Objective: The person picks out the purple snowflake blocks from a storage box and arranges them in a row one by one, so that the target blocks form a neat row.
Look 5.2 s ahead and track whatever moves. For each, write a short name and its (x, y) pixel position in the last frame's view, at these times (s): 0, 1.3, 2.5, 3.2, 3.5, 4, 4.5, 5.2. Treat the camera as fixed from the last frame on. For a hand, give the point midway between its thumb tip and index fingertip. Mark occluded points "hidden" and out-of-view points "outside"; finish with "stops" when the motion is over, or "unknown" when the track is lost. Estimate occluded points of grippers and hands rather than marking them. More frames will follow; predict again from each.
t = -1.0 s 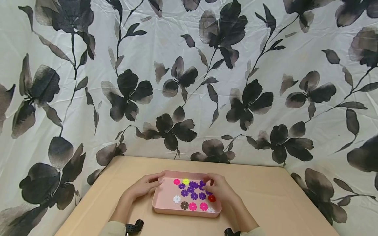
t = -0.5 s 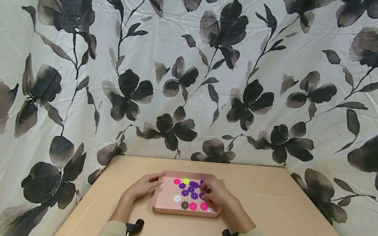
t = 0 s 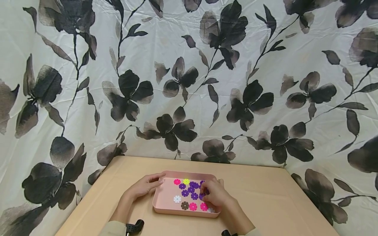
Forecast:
purple snowflake block: (201, 196) (212, 177) (223, 185) stops
right hand: (200, 198) (209, 178) (222, 185) (223, 187) (222, 181) (212, 182) (206, 191) (206, 196)

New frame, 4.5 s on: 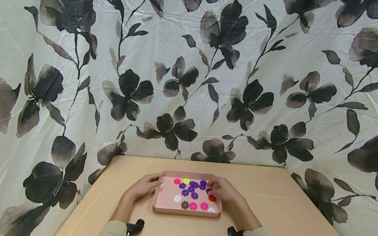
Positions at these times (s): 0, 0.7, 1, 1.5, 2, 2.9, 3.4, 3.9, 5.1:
purple snowflake block: (209, 191) (209, 193) (210, 193) (211, 194) (214, 178) (224, 179) (230, 182) (230, 185) hidden
right hand: (207, 191) (207, 195) (207, 196) (207, 195) (211, 180) (224, 180) (229, 183) (229, 185) (219, 174)

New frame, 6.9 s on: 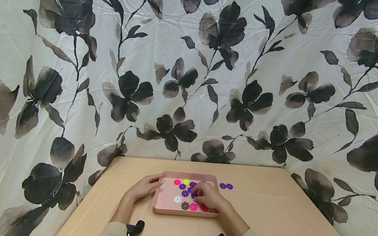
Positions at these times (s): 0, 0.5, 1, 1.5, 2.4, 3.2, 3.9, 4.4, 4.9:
purple snowflake block: (194, 196) (194, 197) (196, 195) (204, 182) (225, 177) (234, 181) (236, 186) stops
right hand: (191, 199) (192, 200) (193, 197) (204, 185) (225, 178) (234, 184) (236, 187) (237, 186) (232, 180)

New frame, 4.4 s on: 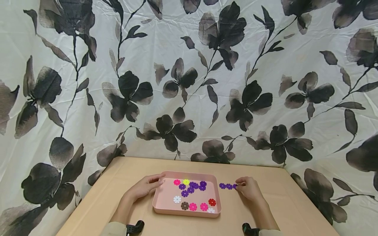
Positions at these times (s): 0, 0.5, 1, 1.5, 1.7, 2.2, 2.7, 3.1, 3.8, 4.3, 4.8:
right hand: (237, 186) (231, 180) (220, 176) (206, 177) (203, 178) (200, 183) (201, 189) (200, 189) (200, 193) (200, 192) (205, 182)

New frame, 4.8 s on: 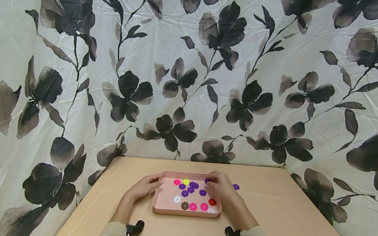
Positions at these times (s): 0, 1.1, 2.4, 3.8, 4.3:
purple snowflake block: (207, 181) (223, 177) (242, 184) (242, 187) (242, 187)
right hand: (205, 182) (223, 179) (243, 185) (241, 176) (226, 173)

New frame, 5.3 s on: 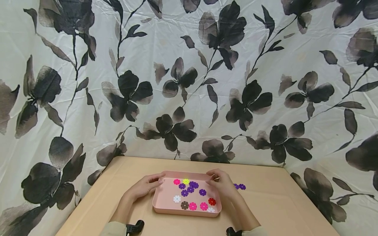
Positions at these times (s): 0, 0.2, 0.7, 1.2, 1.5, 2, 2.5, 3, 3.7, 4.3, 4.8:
purple snowflake block: (203, 192) (203, 192) (203, 192) (202, 192) (201, 192) (202, 194) (203, 191) (207, 182) (222, 173) (230, 173) (237, 175)
right hand: (206, 179) (204, 180) (200, 185) (199, 193) (198, 195) (199, 196) (199, 193) (204, 184) (220, 175) (229, 174) (236, 176)

